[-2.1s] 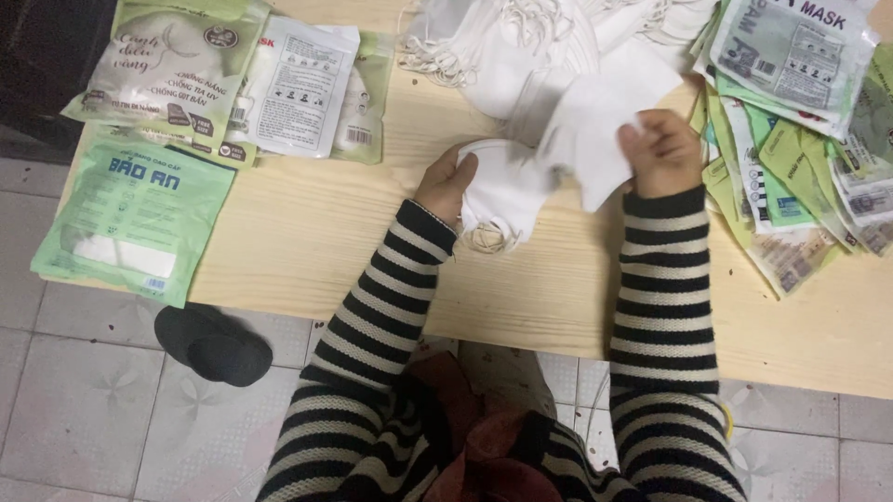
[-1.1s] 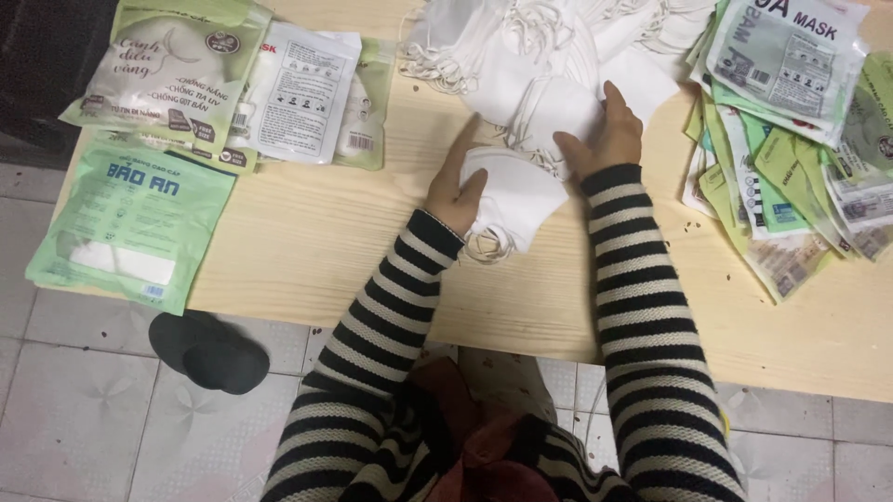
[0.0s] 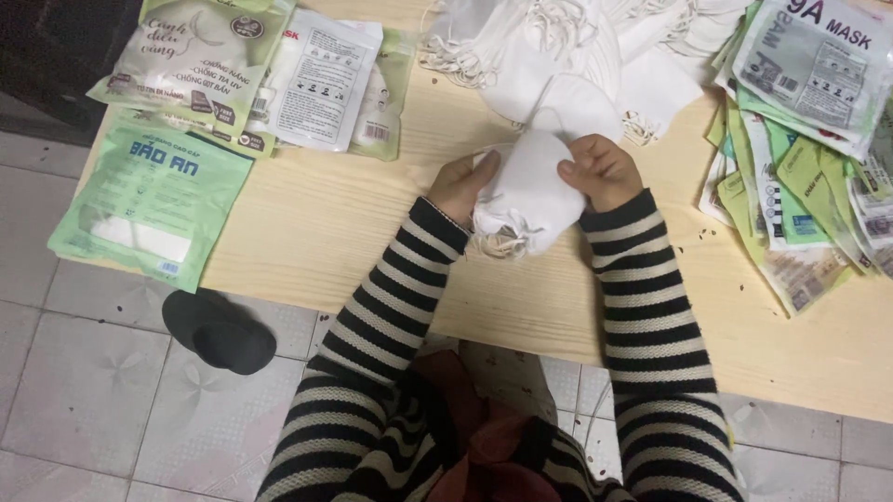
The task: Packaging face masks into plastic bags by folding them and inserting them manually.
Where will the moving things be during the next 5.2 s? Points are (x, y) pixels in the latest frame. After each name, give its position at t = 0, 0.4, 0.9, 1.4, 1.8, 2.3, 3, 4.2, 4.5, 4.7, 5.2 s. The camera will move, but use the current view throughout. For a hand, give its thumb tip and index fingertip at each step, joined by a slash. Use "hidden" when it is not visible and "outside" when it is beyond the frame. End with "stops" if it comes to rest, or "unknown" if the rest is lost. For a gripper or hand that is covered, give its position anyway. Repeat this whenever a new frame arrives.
stack of white face masks: (497, 223) (499, 199) (505, 225) (505, 204) (519, 212) (518, 203) (504, 215) (509, 225) (511, 230) (517, 211) (564, 191)
stack of white face masks: hidden hidden hidden hidden hidden hidden hidden hidden hidden (462, 124) (414, 110)
white face mask: (534, 184) (576, 184) (534, 193) (578, 186) (528, 204) (527, 196) hidden hidden hidden hidden hidden
white face mask: (575, 109) (575, 109) (575, 109) (575, 109) (575, 109) (568, 120) (561, 193) (544, 193) (532, 196) (461, 123) hidden
left hand: (502, 149)/(515, 162) (496, 153)/(502, 164) (497, 140)/(518, 161) (501, 153)/(512, 164) (523, 171)/(522, 171) (493, 175)/(516, 175) (506, 175)/(521, 161) (504, 149)/(518, 145) (513, 161)/(525, 163) (418, 109)/(438, 99) (379, 105)/(403, 93)
right hand: (561, 160)/(569, 154) (609, 156)/(623, 140) (555, 169)/(564, 159) (606, 147)/(613, 143) (548, 157)/(555, 150) (603, 118)/(612, 111) (588, 185)/(598, 159) (571, 171)/(579, 161) (564, 159)/(565, 161) (547, 155)/(557, 155) (521, 217)/(522, 183)

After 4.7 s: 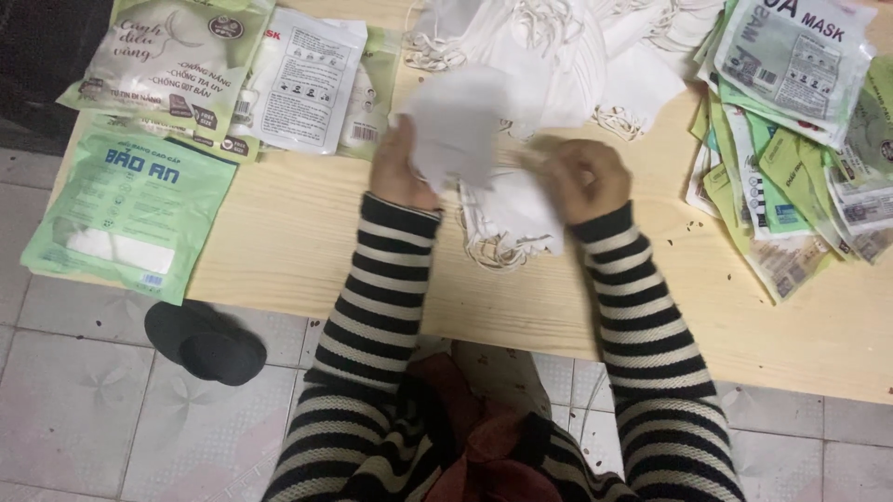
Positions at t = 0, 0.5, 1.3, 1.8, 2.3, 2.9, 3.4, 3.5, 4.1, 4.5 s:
stack of white face masks: (511, 212) (555, 189) (649, 184) (649, 184) (649, 184) (649, 184) hidden hidden hidden hidden
stack of white face masks: (453, 125) (405, 113) (339, 140) (352, 139) (436, 142) (459, 153) (494, 175) (510, 185) (511, 182) (500, 176)
bunch of white face masks: (449, 31) (449, 31) (454, 23) (433, 37) (523, 169) (558, 175) (667, 189) (661, 183) stops
white face mask: hidden hidden hidden hidden hidden hidden hidden hidden (612, 160) (576, 185)
left hand: (408, 111)/(428, 100) (368, 108)/(392, 95) (331, 126)/(373, 96) (341, 123)/(374, 92) (393, 112)/(402, 94) (415, 112)/(423, 104) (464, 132)/(474, 123) (476, 140)/(485, 132) (474, 146)/(488, 135) (480, 146)/(493, 136)
right hand: (540, 155)/(550, 154) (513, 216)/(513, 182) (464, 14)/outside (499, 35)/(529, 2) (543, 165)/(565, 129) (544, 175)/(565, 124) (641, 187)/(657, 154) (642, 178)/(646, 156) (639, 157)/(652, 150) (602, 160)/(621, 145)

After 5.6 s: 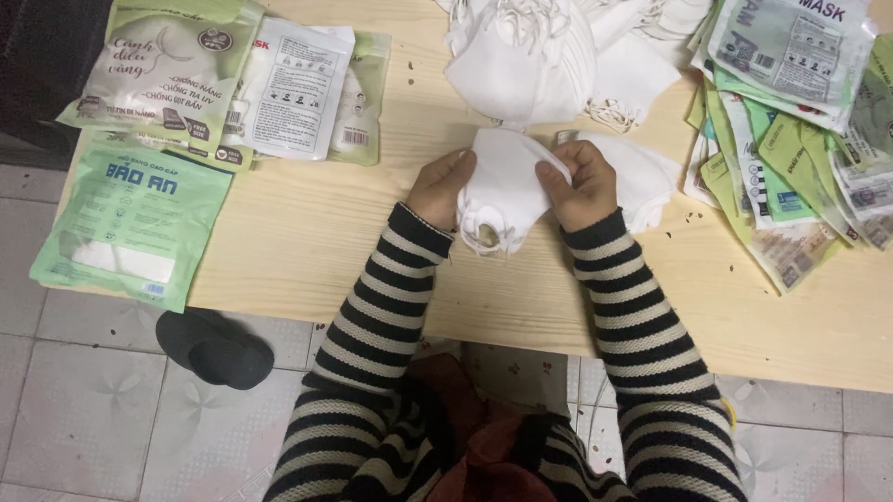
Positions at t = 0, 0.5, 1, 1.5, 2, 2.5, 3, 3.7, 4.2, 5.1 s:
white face mask: hidden hidden hidden hidden (605, 164) (606, 167) (603, 167) (514, 202) (515, 201) hidden
right hand: (542, 162)/(552, 159) (543, 163)/(551, 159) (539, 158)/(548, 142) (598, 169)/(633, 138) (623, 153)/(634, 147) (623, 157)/(635, 145) (635, 155)/(641, 154) (540, 171)/(548, 164) (582, 139)/(590, 141) (640, 147)/(664, 144)

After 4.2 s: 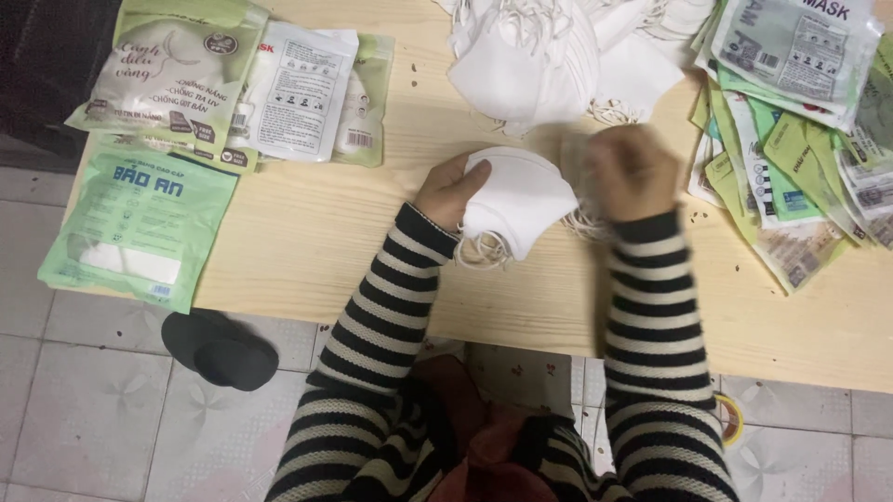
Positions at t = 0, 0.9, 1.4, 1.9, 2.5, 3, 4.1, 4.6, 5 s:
white face mask: hidden (615, 164) (517, 197) (518, 198) hidden hidden hidden hidden hidden
white face mask: hidden hidden hidden hidden (613, 169) (536, 198) (504, 190) hidden hidden
left hand: (490, 155)/(501, 154) (485, 152)/(497, 153) (483, 147)/(499, 143) (486, 156)/(496, 146) (484, 168)/(473, 120) (495, 150)/(510, 151) (474, 154)/(471, 148) (487, 155)/(496, 149) (480, 152)/(493, 151)
right hand: (586, 138)/(594, 140) (644, 146)/(668, 142) (533, 177)/(548, 167) (616, 168)/(655, 134) (617, 169)/(644, 147) (531, 187)/(549, 169) (614, 176)/(646, 146) (641, 158)/(652, 149) (647, 129)/(660, 130)

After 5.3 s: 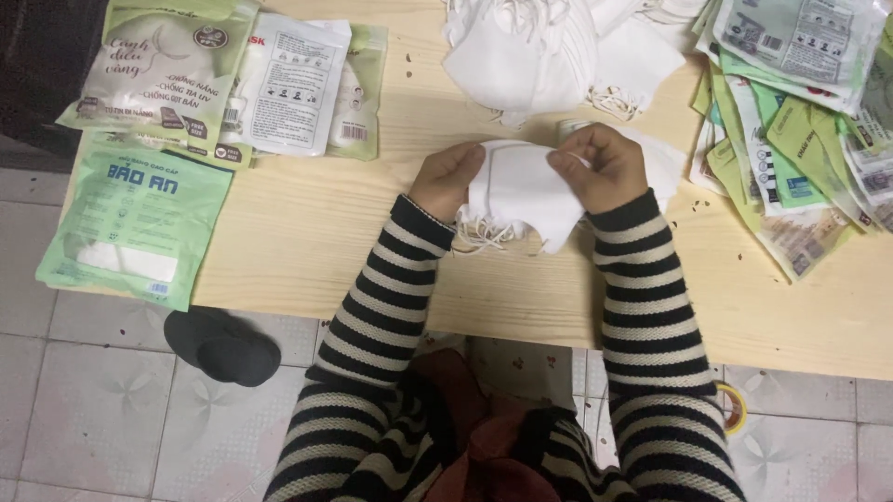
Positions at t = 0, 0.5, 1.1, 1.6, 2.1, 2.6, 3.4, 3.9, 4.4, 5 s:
white face mask: hidden hidden hidden (629, 153) (615, 217) (529, 185) (534, 192) (513, 199) (515, 194) hidden
left hand: (484, 142)/(499, 142) (495, 156)/(504, 152) (488, 151)/(498, 151) (477, 152)/(494, 148) (477, 147)/(490, 146) (477, 147)/(496, 150) (476, 144)/(491, 144) (491, 163)/(500, 155) (480, 155)/(489, 148) (476, 158)/(495, 153)
right hand: (550, 156)/(558, 149) (532, 156)/(540, 152) (621, 162)/(646, 132) (669, 139)/(694, 126) (600, 181)/(613, 157) (548, 160)/(560, 141) (549, 161)/(559, 145) (525, 167)/(535, 156) (610, 168)/(645, 134) (640, 142)/(655, 137)

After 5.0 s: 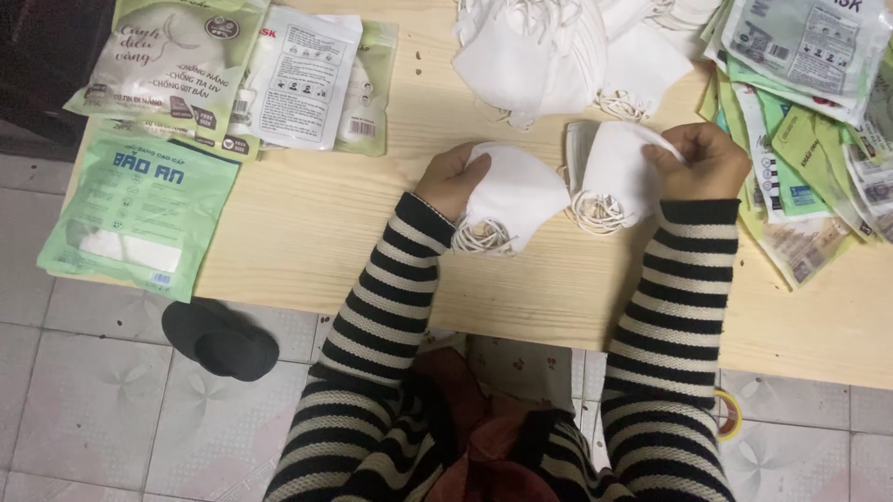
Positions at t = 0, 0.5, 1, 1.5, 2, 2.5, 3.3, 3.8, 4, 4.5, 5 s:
stack of white face masks: (512, 192) (507, 191) (510, 195) (519, 193) (520, 199) (493, 204) (512, 194) (511, 187) (514, 180) (515, 195) (514, 195)
white face mask: (622, 167) (613, 167) (520, 193) (524, 192) hidden hidden hidden hidden hidden hidden hidden
white face mask: hidden hidden hidden hidden (623, 163) (556, 190) (517, 191) hidden hidden hidden hidden
white face mask: hidden hidden hidden hidden hidden hidden hidden hidden hidden (620, 160) (638, 162)
left hand: (486, 157)/(504, 153) (484, 153)/(500, 149) (497, 149)/(502, 142) (497, 155)/(501, 145) (489, 171)/(506, 148) (484, 140)/(502, 149) (482, 156)/(487, 158) (473, 151)/(470, 149) (476, 141)/(488, 129) (483, 153)/(495, 146) (483, 159)/(502, 154)
right hand: (648, 146)/(664, 141) (651, 138)/(666, 132) (533, 167)/(548, 158) (625, 163)/(658, 132) (652, 148)/(667, 141) (576, 165)/(591, 142) (624, 165)/(654, 125) (623, 164)/(656, 131) (626, 167)/(658, 130) (622, 167)/(665, 130) (652, 150)/(668, 145)

